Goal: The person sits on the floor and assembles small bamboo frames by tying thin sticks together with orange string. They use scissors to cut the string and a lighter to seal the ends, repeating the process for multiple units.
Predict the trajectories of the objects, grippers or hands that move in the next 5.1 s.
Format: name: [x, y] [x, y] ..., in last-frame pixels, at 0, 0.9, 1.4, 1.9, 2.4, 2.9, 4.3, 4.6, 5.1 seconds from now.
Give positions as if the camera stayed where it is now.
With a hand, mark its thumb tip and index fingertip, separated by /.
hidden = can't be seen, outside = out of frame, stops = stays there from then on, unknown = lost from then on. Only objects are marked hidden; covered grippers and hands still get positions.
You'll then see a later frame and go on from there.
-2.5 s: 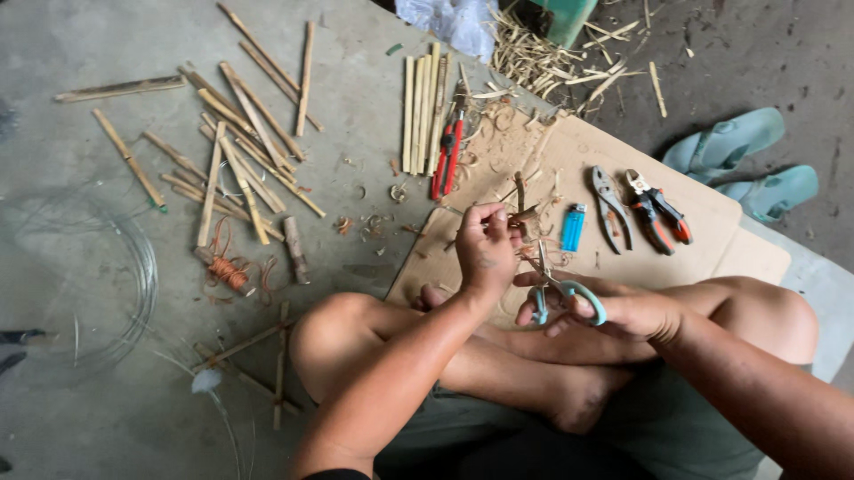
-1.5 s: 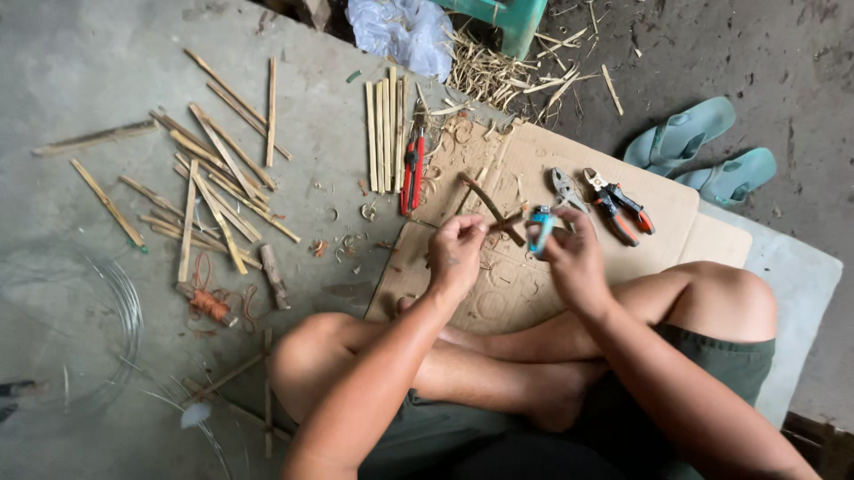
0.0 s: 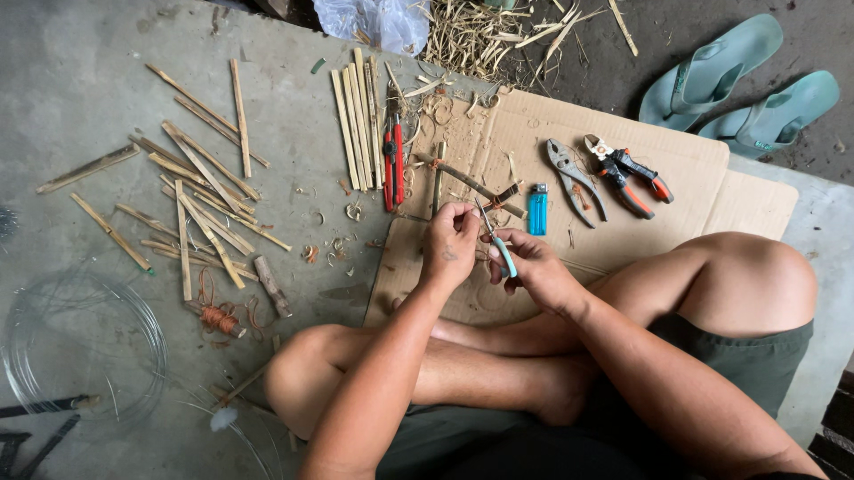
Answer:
light blue handled scissors: [498, 244] [526, 227] [572, 201] [586, 203] stops
blue lighter: [538, 209] [538, 209] [538, 209] [539, 211] [544, 213] [524, 218] [524, 219] [525, 219] [528, 225]
triangular bamboo frame: [467, 193] [465, 206] [465, 206] [475, 196] [422, 198] [462, 248] [520, 243] stops
length of orange string: [480, 243] [478, 256] [467, 288] [483, 299] stops
left hand: [475, 210]/[473, 209] [458, 213]/[459, 212] [514, 356]/[515, 356] [466, 208]/[480, 181] [408, 200]/[407, 174] [438, 212]/[409, 161] [478, 215]/[463, 173] [478, 216]/[461, 173] [470, 217]/[452, 176]
right hand: [495, 251]/[486, 242] [528, 235]/[513, 218] [588, 207]/[592, 202] [540, 223]/[555, 213] [531, 228]/[537, 217] [501, 218]/[488, 204] [507, 190]/[486, 216] stops

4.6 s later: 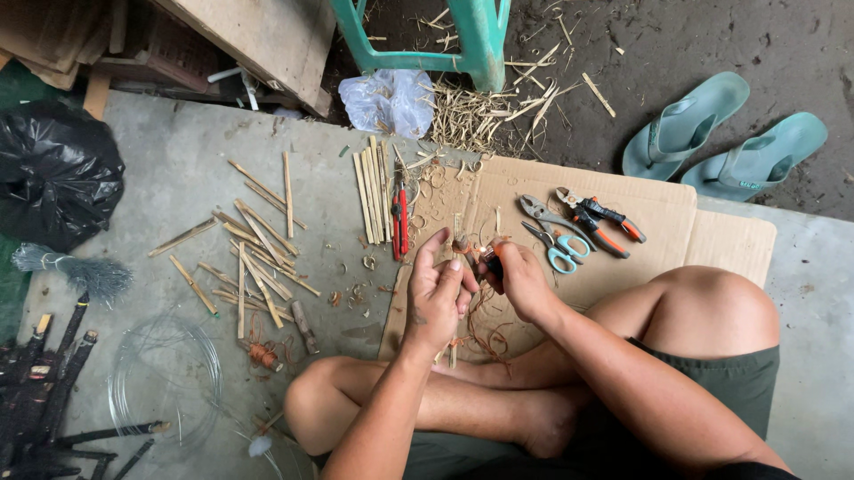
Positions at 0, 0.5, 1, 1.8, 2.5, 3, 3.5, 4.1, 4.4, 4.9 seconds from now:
blue lighter: [492, 263] [491, 267] [486, 268] [485, 270] [504, 256] [540, 242] [505, 316] [530, 271] stops
triangular bamboo frame: [463, 277] [461, 277] [461, 276] [462, 277] [460, 279] [433, 382] [309, 370] [323, 307] [148, 406] [310, 406]
left hand: [457, 262]/[448, 231] [450, 263]/[442, 233] [454, 261]/[444, 230] [456, 263]/[445, 232] [451, 269]/[443, 237] [413, 348]/[421, 294] [322, 348]/[324, 335] [316, 302]/[325, 284] [200, 399]/[202, 392] [322, 406]/[321, 404]
right hand: [500, 244]/[486, 263] [500, 246]/[486, 266] [495, 249]/[484, 269] [493, 250]/[484, 273] [519, 228]/[495, 258] [543, 230]/[537, 235] [508, 323]/[508, 311] [462, 252]/[460, 247] [317, 282]/[310, 269] [459, 296]/[463, 289]

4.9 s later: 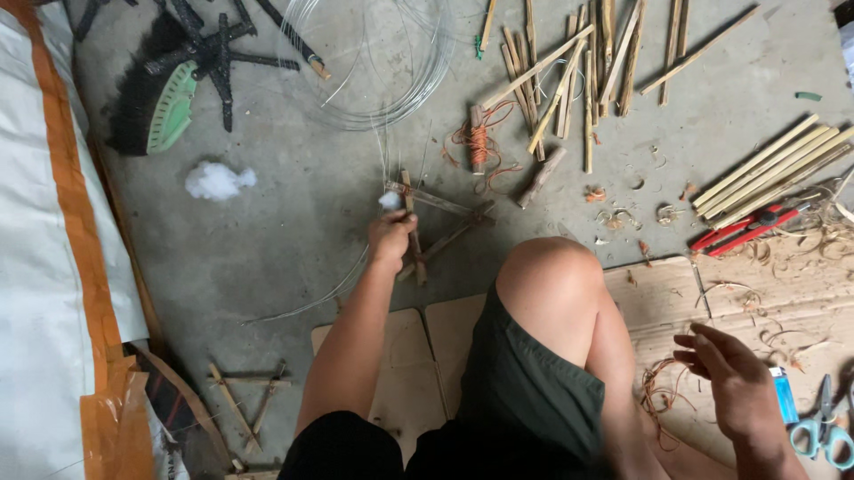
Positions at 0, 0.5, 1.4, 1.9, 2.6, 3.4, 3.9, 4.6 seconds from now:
small white fluff tuft: [390, 200] [390, 200] [322, 166] [439, 71] stops
flat bamboo stick: hidden hidden hidden hidden hidden hidden [676, 167] [731, 306]
flat bamboo stick: hidden hidden hidden hidden hidden hidden [637, 205] [712, 352]
thin bamboo stick: hidden hidden hidden hidden hidden hidden [674, 178] [736, 343]
length of orange string: [662, 387] [662, 387] [662, 387] [662, 387] outside [676, 420] [682, 421] [696, 429]
left hand: [415, 217]/[412, 211] [414, 218]/[409, 213] [313, 178]/[304, 172] [469, 114]/[456, 70] [674, 192]/[669, 164] [744, 190]/[727, 160] [670, 189]/[662, 169] [720, 323]/[712, 304]
right hand: [702, 341]/[693, 328] [669, 347]/[658, 337] [675, 369]/[672, 361] [692, 425]/[700, 421] outside [715, 427]/[714, 415] [711, 417]/[714, 411] [739, 438]/[743, 435]

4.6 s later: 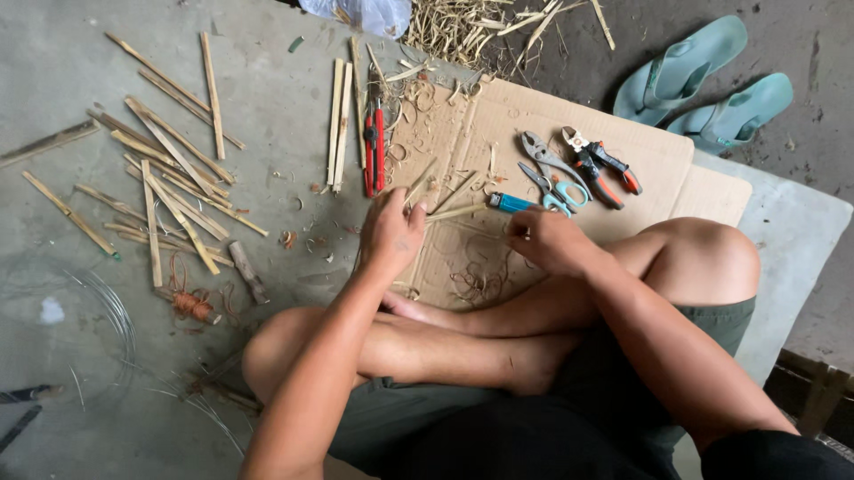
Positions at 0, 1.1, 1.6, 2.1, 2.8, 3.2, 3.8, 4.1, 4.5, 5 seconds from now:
flat bamboo stick: [416, 187] [465, 306] [260, 241] [32, 192] [399, 251] [376, 248] [384, 239] [399, 235] [400, 221] [429, 219]
flat bamboo stick: [454, 213] hidden [429, 275] [429, 275] [429, 275] [429, 275] [403, 230] [384, 260] [382, 273] [411, 315]
thin bamboo stick: [454, 195] [451, 215] stops
length of orange string: [483, 277] [566, 403] [724, 246] [529, 161] outside [563, 272] [595, 264] stops
left hand: [422, 205]/[409, 197] [503, 345]/[488, 342] [320, 267]/[322, 270] [73, 175]/[68, 179] [420, 281]/[410, 242] [371, 220]/[382, 211] [384, 200]/[389, 194] [406, 207]/[411, 194] [405, 199]/[413, 205] [441, 212]/[444, 216]
right hand: [513, 246]/[517, 239] [639, 279]/[635, 275] outside [768, 151]/[763, 143] [775, 193]/[774, 169] [520, 266]/[512, 259] [486, 233]/[486, 238] [482, 254]/[480, 258] [487, 254]/[485, 253] [460, 238]/[458, 230]

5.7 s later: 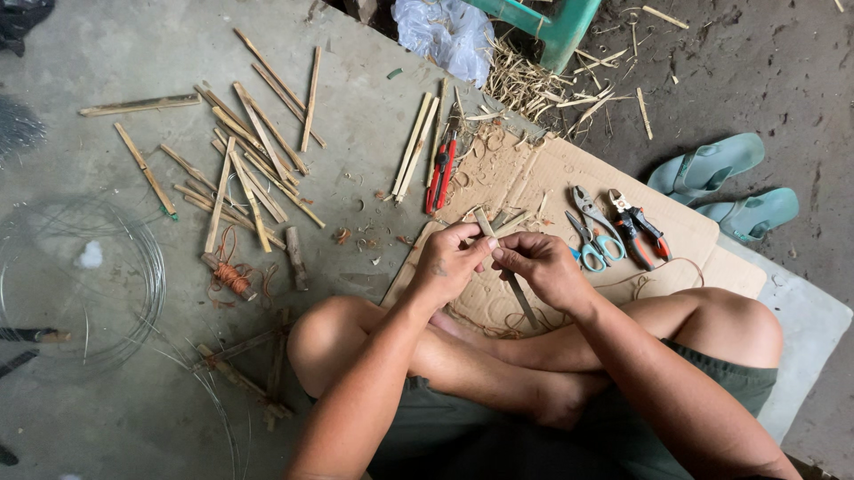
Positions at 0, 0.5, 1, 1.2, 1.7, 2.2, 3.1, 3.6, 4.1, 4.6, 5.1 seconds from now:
flat bamboo stick: [483, 237] [485, 239] [497, 237] [496, 237] [448, 252] [446, 237] [460, 254] [396, 218] [362, 227] [418, 221] [467, 227]
flat bamboo stick: [507, 269] [505, 272] [515, 303] [519, 320] [517, 305] [515, 298] [555, 307] [474, 249] [451, 227] [528, 243] [626, 272]
length of orange string: [638, 280] [638, 280] [638, 280] [638, 280] [638, 280] [638, 280] [638, 280] [638, 280] [638, 280] [649, 287] outside
left hand: [495, 243]/[494, 240] [494, 243]/[493, 245] [509, 272]/[494, 231] [511, 273]/[504, 225] [510, 268]/[517, 263] [510, 259]/[514, 262] [512, 261]/[520, 256] [455, 227]/[461, 223] [419, 225]/[422, 215] [474, 232]/[474, 223] [527, 240]/[532, 230]
right hand: [497, 253]/[490, 253] [497, 256]/[490, 256] [509, 261]/[509, 265] [513, 264]/[517, 272] [524, 251]/[521, 263] [536, 249]/[522, 248] [558, 231]/[530, 242] [522, 293]/[516, 284] [778, 255]/[770, 256] [703, 272]/[711, 271] [824, 240]/[803, 233]

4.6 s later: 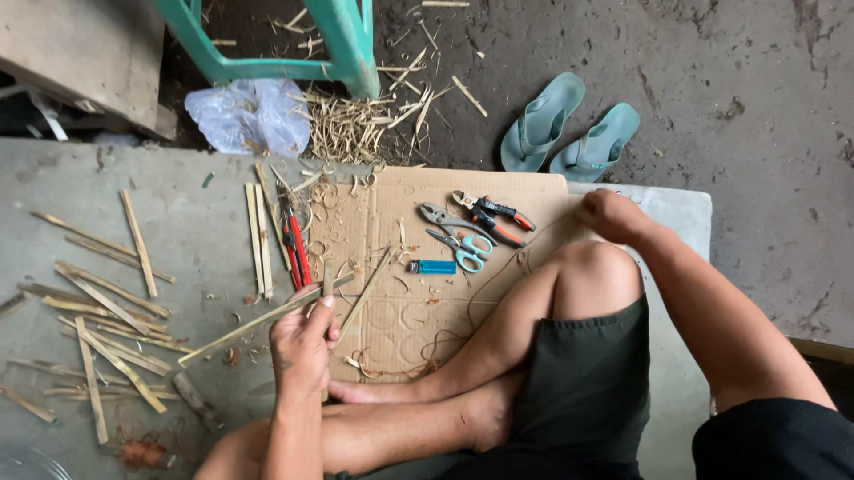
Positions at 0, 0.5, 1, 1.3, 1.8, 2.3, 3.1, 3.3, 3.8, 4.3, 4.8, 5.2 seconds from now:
blue lighter: [432, 267] [432, 267] [432, 267] [432, 267] [432, 267] [432, 267] [422, 281] [409, 287] [392, 307] [356, 350] [357, 337] [365, 328]
flat bamboo stick: [267, 317] [288, 314] [322, 326] [263, 356] [325, 383] [294, 437] [237, 380] [251, 366] [312, 344] [313, 348] [309, 351] [317, 352]
flat bamboo stick: [327, 313] [351, 309] [388, 340] [331, 373] [389, 393] [388, 441] [310, 368] [321, 355] [371, 335] [360, 359] hidden hidden
length of orange string: [500, 271] [505, 324] [381, 414] [377, 315] [393, 387] [417, 309] [389, 337] [384, 336] [365, 402] [377, 388] stops
left hand: [329, 298]/[328, 287] [352, 296]/[358, 282] [374, 355]/[389, 313] [327, 382]/[337, 346] [385, 407]/[395, 381] [374, 467]/[388, 437] [310, 375]/[315, 353] [319, 363]/[320, 338] [372, 351]/[377, 343] [380, 357]/[387, 350] [381, 359]/[393, 357] [393, 361]/[394, 361]
right hand: [578, 212]/[584, 207] [582, 179]/[564, 181] [466, 302]/[387, 270] [462, 234]/[458, 222] [518, 173]/[505, 186] [428, 238]/[434, 244] [451, 293]/[441, 294] [435, 306]/[430, 306] [405, 377]/[381, 383] [393, 373]/[371, 375] [378, 367]/[374, 361] [383, 367]/[378, 357]

